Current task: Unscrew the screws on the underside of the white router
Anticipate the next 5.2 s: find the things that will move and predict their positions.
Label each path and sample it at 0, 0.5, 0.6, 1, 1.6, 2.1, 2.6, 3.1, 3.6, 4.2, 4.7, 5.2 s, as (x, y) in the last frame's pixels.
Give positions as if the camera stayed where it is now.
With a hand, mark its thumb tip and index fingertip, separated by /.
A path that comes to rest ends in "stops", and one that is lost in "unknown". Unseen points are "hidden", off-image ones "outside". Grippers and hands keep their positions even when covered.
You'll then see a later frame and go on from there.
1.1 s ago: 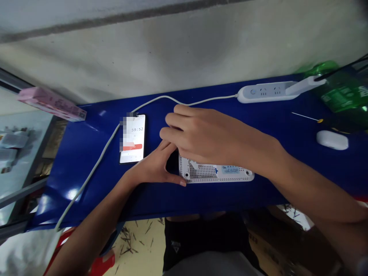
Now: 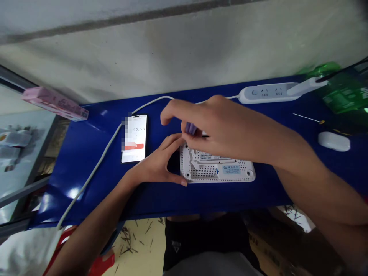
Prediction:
screwdriver with purple and red handle: (190, 129) hidden hidden hidden (298, 155) (260, 255) (299, 265) outside outside (227, 266) (247, 203) hidden
left hand: (187, 188)/(193, 135) (192, 187)/(191, 137) (192, 187)/(191, 137) (191, 185)/(192, 135) (208, 184)/(200, 139) (243, 266)/(237, 246) (179, 274)/(193, 266) (191, 273)/(186, 247) (207, 269)/(216, 263) (226, 263)/(227, 247) (201, 217)/(199, 186) (195, 171)/(179, 145)
right hand: (182, 138)/(161, 129) (184, 142)/(171, 144) (183, 144)/(175, 148) unknown

